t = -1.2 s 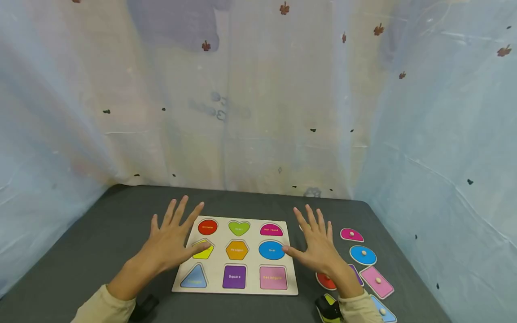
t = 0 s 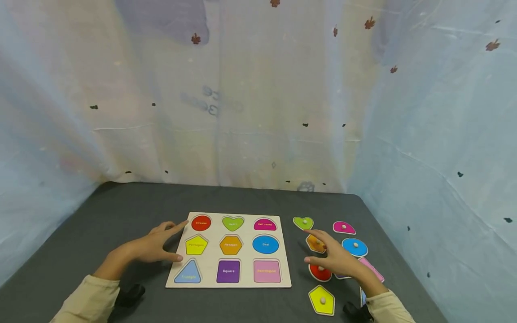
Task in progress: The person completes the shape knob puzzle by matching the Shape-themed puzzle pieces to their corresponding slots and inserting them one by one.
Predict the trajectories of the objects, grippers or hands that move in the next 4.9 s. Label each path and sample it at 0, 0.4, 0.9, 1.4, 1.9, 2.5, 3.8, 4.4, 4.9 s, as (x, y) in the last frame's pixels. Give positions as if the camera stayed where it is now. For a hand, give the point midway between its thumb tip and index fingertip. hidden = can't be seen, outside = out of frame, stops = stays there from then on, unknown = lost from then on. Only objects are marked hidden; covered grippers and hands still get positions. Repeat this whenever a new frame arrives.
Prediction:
red circle puzzle piece: (320, 271) (320, 271) (320, 271) (319, 269) (318, 266) (298, 250) (262, 235) (244, 226) (231, 223)
left hand: (182, 241) (178, 247) stops
right hand: (303, 246) (313, 256) (315, 269) (316, 272) (314, 265) (295, 250) (259, 236) (241, 227) (227, 223)

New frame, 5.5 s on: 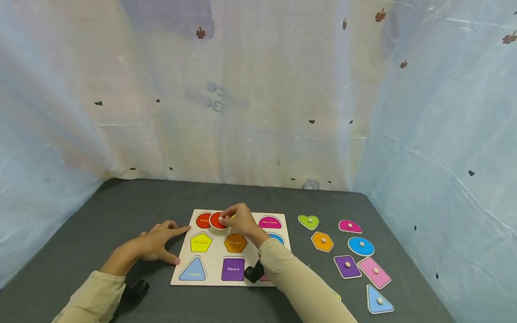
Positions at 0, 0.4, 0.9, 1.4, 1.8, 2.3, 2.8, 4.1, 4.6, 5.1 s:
red circle puzzle piece: (219, 221) (212, 220) (206, 220) stops
right hand: (216, 220) (209, 220) (202, 220) (203, 220) (201, 221) (202, 223) (203, 222) (226, 217) (244, 220) (264, 220)

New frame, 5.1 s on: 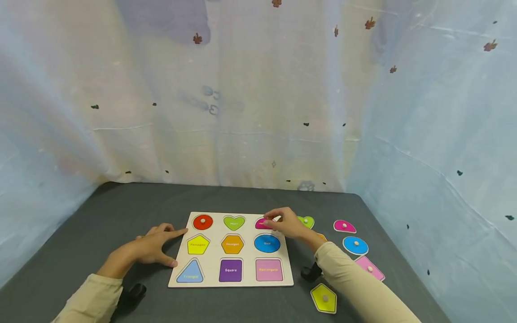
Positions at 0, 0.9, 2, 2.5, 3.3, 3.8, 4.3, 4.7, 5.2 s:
green heart puzzle piece: (305, 222) (305, 222) (304, 222) (305, 222) (297, 216) (287, 216) (278, 216) (268, 216) (256, 216)
right hand: (261, 221) (296, 214) (303, 223) (303, 223) (296, 216) (287, 216) (278, 217) (267, 217) (255, 217)

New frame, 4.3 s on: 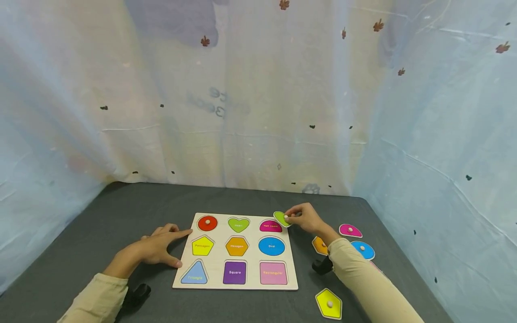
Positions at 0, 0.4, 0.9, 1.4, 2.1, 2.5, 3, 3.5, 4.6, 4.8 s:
green heart puzzle piece: (283, 219) (273, 218) (261, 218) (249, 220) (239, 222) stops
right hand: (282, 219) (272, 219) (259, 219) (248, 219) (238, 222) (236, 223) (235, 224) (235, 225) (236, 225) (238, 221)

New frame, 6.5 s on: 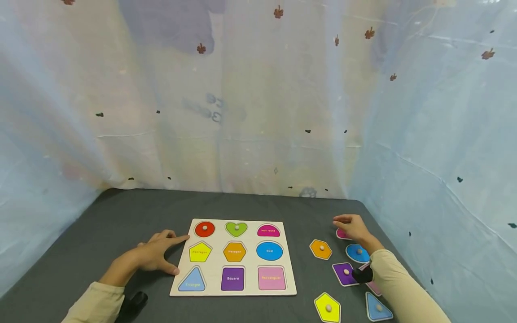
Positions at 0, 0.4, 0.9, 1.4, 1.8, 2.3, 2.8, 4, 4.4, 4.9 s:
magenta semicircle puzzle piece: (346, 234) (346, 234) (347, 234) (347, 234) (347, 232) (340, 223) (329, 218) (313, 217) (306, 218) (298, 222)
right hand: (331, 223) (345, 232) (346, 234) (346, 235) (346, 233) (338, 225) (327, 220) (311, 220) (305, 220) (297, 224)

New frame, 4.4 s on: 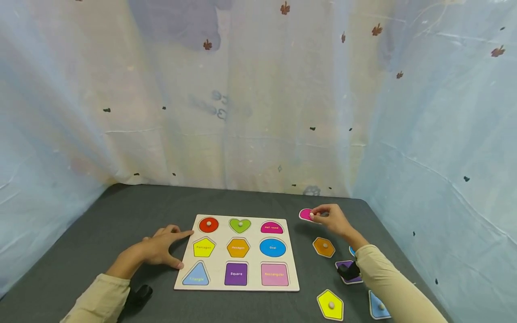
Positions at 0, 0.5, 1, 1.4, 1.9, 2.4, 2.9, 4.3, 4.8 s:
magenta semicircle puzzle piece: (309, 215) (301, 220) (290, 221) (282, 221) (275, 224) stops
right hand: (308, 218) (300, 222) (287, 223) (281, 223) (273, 225) (269, 227) (268, 229) (284, 229) (300, 230)

